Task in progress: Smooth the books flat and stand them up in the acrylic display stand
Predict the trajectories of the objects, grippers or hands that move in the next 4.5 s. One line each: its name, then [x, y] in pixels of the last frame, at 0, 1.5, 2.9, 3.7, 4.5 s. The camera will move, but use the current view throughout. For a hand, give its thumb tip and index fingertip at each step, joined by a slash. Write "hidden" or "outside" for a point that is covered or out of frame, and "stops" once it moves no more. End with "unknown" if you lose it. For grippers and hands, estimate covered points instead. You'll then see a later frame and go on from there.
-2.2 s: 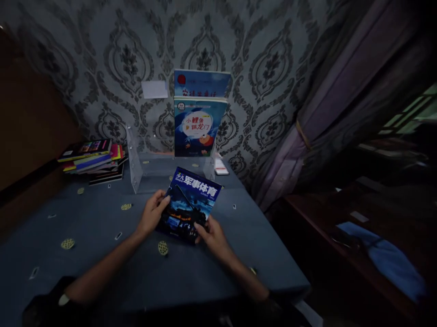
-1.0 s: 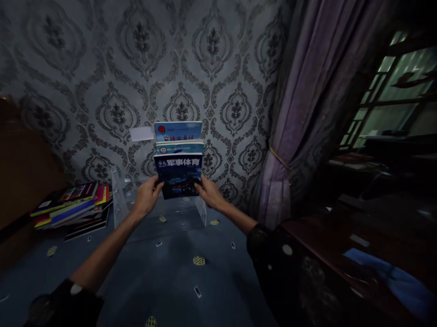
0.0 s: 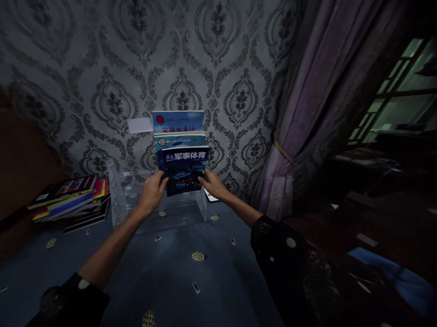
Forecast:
dark blue military sports book: [184, 171] [185, 182] [188, 185] stops
pink, purple and black book: [64, 191] [64, 191] [68, 187] [64, 189] outside
left hand: [168, 178]/[165, 183] [169, 184]/[165, 187] [90, 189]/[91, 183] [87, 188]/[89, 184] outside/[85, 305]
right hand: [198, 178]/[197, 175] [201, 176]/[198, 174] [198, 226]/[198, 224] [180, 234]/[179, 236] [173, 252]/[168, 252]

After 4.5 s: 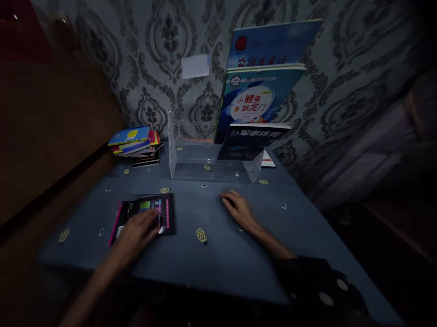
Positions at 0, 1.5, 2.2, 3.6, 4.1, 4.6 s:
pink, purple and black book: [143, 218] [210, 218] stops
left hand: [155, 225]/[159, 213] [185, 202]/[191, 196] [180, 199]/[187, 190] [191, 205]/[192, 197] [215, 209]/[216, 199] [227, 209]/[229, 200]
right hand: [224, 198]/[218, 198] [219, 201]/[213, 195] [184, 235]/[176, 230] [229, 213]/[220, 202] [236, 213]/[226, 202] [241, 209]/[230, 199]

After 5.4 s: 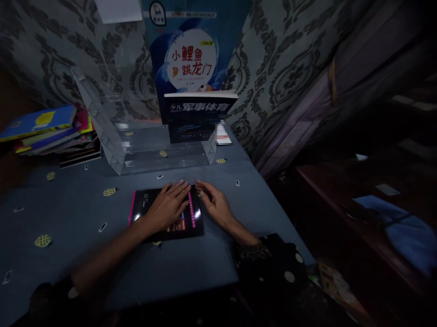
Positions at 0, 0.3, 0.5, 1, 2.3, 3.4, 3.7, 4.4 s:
left hand: [189, 201]/[192, 188] [189, 201]/[193, 187] [190, 199]/[193, 186] [190, 200]/[196, 189] [192, 202]/[201, 195] [193, 221]/[200, 209] [192, 224]/[199, 215] [196, 240]/[200, 226]
right hand: [201, 192]/[193, 181] [199, 192]/[193, 180] [199, 190]/[193, 178] [199, 191]/[191, 180] [200, 192]/[187, 184] [203, 210]/[188, 198] [206, 219]/[190, 205] [206, 225]/[193, 214]

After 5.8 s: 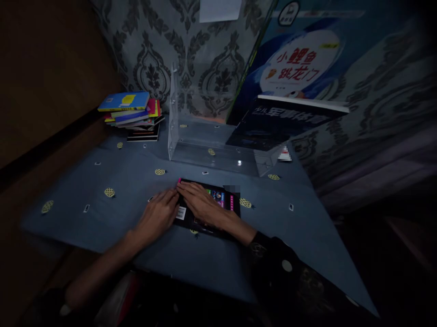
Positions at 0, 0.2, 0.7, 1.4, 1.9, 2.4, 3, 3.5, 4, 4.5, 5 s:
pink, purple and black book: [206, 209] [206, 209] [206, 209] [206, 209] [206, 209] [206, 209] [203, 209] [196, 193] [194, 211] [187, 197] [187, 195]
left hand: [176, 204]/[184, 196] [180, 194]/[186, 187] [186, 190]/[190, 182] [219, 200]/[222, 190] [236, 207]/[241, 200] [237, 256]/[249, 246] [196, 227]/[215, 221] [212, 198]/[210, 204] [213, 253]/[215, 252] [173, 223]/[196, 214] [161, 226]/[169, 212]
right hand: [184, 198]/[173, 189] [188, 193]/[178, 182] [208, 199]/[201, 187] [245, 201]/[234, 190] [244, 200]/[234, 192] [242, 201]/[234, 192] [230, 213]/[227, 196] [225, 232]/[209, 219] [234, 209]/[228, 196] [218, 216]/[210, 208] [179, 218]/[168, 211]

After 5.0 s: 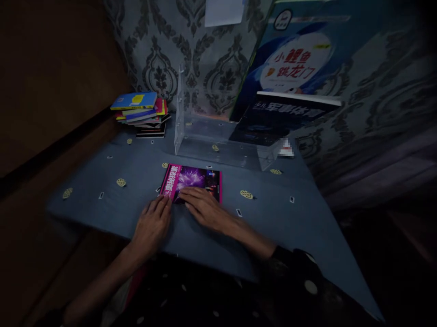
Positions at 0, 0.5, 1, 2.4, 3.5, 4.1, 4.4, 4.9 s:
left hand: [169, 212]/[175, 200] [165, 211]/[171, 205] [167, 201]/[170, 198] [172, 177]/[178, 167] [175, 175]/[182, 167] [180, 175]/[186, 167] [180, 177]/[186, 168] [184, 177]/[189, 168]
right hand: [185, 204]/[175, 198] [163, 199]/[156, 195] [165, 190]/[158, 186] [173, 178]/[175, 167] [181, 179]/[179, 168] [185, 179]/[185, 167] [187, 180]/[187, 167] [190, 181]/[189, 168]

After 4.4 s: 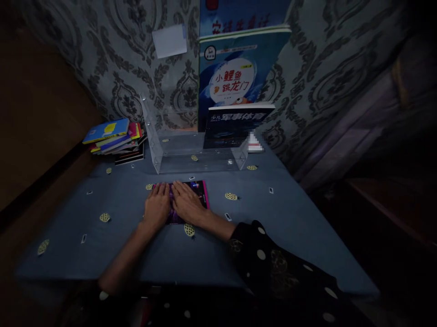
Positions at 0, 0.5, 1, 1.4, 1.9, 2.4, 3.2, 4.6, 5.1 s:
pink, purple and black book: [178, 202] [178, 202] [178, 202] [178, 202] [178, 202] [184, 203] [187, 210] [201, 225] [202, 224]
left hand: [165, 196]/[169, 185] [169, 195]/[172, 185] [175, 194]/[177, 185] [178, 194]/[184, 184] [185, 192]/[191, 185] [188, 192]/[191, 186] [199, 188]/[206, 180] [199, 197]/[200, 188] [201, 196]/[204, 188]
right hand: [172, 198]/[170, 185] [175, 198]/[173, 185] [180, 197]/[176, 185] [185, 197]/[183, 185] [198, 198]/[192, 187] [205, 192]/[198, 186] [211, 187]/[203, 175] [208, 203]/[204, 194] [218, 202]/[212, 194]

